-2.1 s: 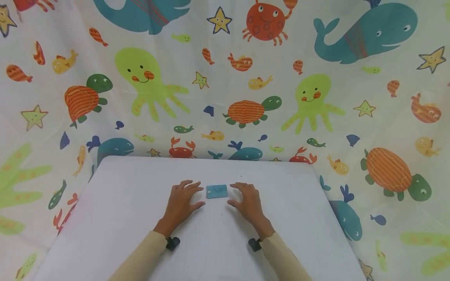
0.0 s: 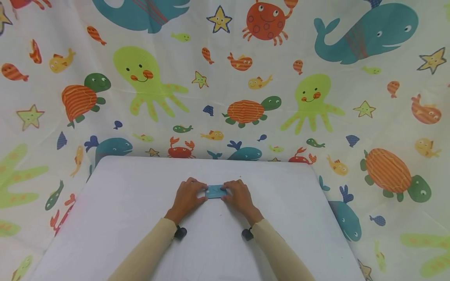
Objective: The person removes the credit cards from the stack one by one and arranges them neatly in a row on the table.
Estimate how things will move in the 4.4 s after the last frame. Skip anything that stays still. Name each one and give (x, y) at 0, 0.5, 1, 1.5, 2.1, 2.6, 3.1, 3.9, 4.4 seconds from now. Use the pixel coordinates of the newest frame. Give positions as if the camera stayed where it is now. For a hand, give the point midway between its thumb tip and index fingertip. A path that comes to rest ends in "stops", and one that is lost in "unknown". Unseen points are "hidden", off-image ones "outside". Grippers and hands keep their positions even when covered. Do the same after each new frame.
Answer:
blue credit card: (216, 191) (216, 190) (213, 191) (208, 192) (200, 195) (193, 199) (184, 202) (175, 206) (172, 208)
left hand: (204, 193) (204, 193) (200, 192) (195, 193) (186, 197) (178, 201) (169, 204) (159, 209) (156, 211)
right hand: (217, 193) (218, 193) (215, 193) (210, 193) (202, 196) (195, 200) (186, 202) (177, 207) (174, 210)

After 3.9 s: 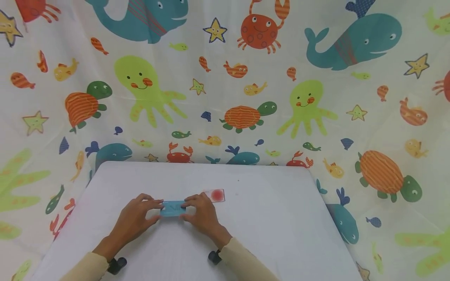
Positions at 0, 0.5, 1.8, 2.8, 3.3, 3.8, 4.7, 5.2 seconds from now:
blue credit card: (173, 208) (169, 210) (162, 211) (153, 212) (149, 215) (147, 218) stops
left hand: (157, 212) (155, 215) (148, 215) (138, 217) (135, 221) (131, 224) (135, 218) (145, 212)
right hand: (175, 210) (173, 213) (166, 214) (155, 216) (152, 220) (149, 223) (154, 221) (165, 213)

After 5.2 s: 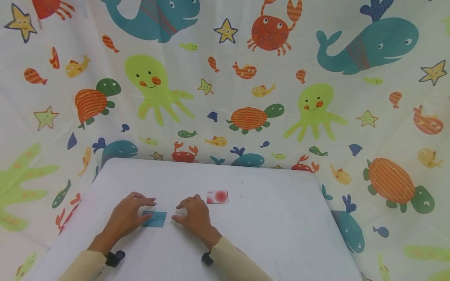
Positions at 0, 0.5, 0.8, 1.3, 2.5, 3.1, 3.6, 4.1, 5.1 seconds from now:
left hand: (149, 210) (156, 208) (161, 206) (172, 204) (192, 203) (199, 202) (201, 201) (203, 199) (206, 198)
right hand: (169, 212) (179, 209) (184, 208) (190, 205) (212, 201) (219, 201) (221, 201) (221, 197) (219, 197)

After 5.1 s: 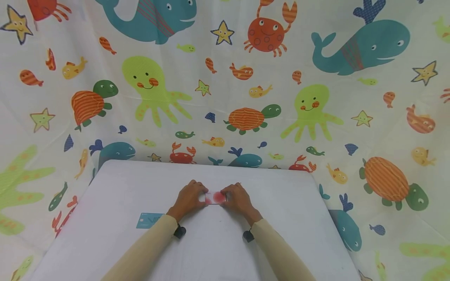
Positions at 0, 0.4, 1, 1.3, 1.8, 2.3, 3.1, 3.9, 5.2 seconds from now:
white card with pink circles: (215, 197) (215, 198) (214, 198) (213, 199) (208, 202) (204, 205) (198, 209) (191, 213) (181, 218)
left hand: (204, 198) (204, 198) (203, 199) (201, 201) (197, 203) (193, 206) (186, 211) (178, 214) (169, 220)
right hand: (217, 198) (217, 198) (215, 198) (214, 200) (210, 203) (206, 207) (201, 211) (194, 215) (184, 220)

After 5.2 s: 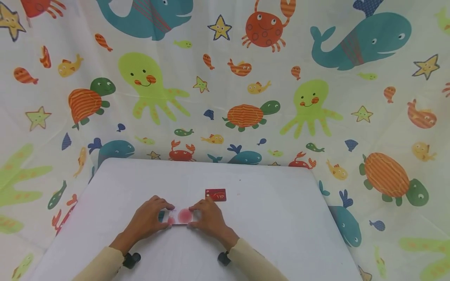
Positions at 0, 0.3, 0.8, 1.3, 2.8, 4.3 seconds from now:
left hand: (168, 218) (168, 218) (167, 219) (168, 218) (183, 209) (198, 203)
right hand: (183, 218) (182, 218) (182, 218) (182, 217) (195, 209) (208, 204)

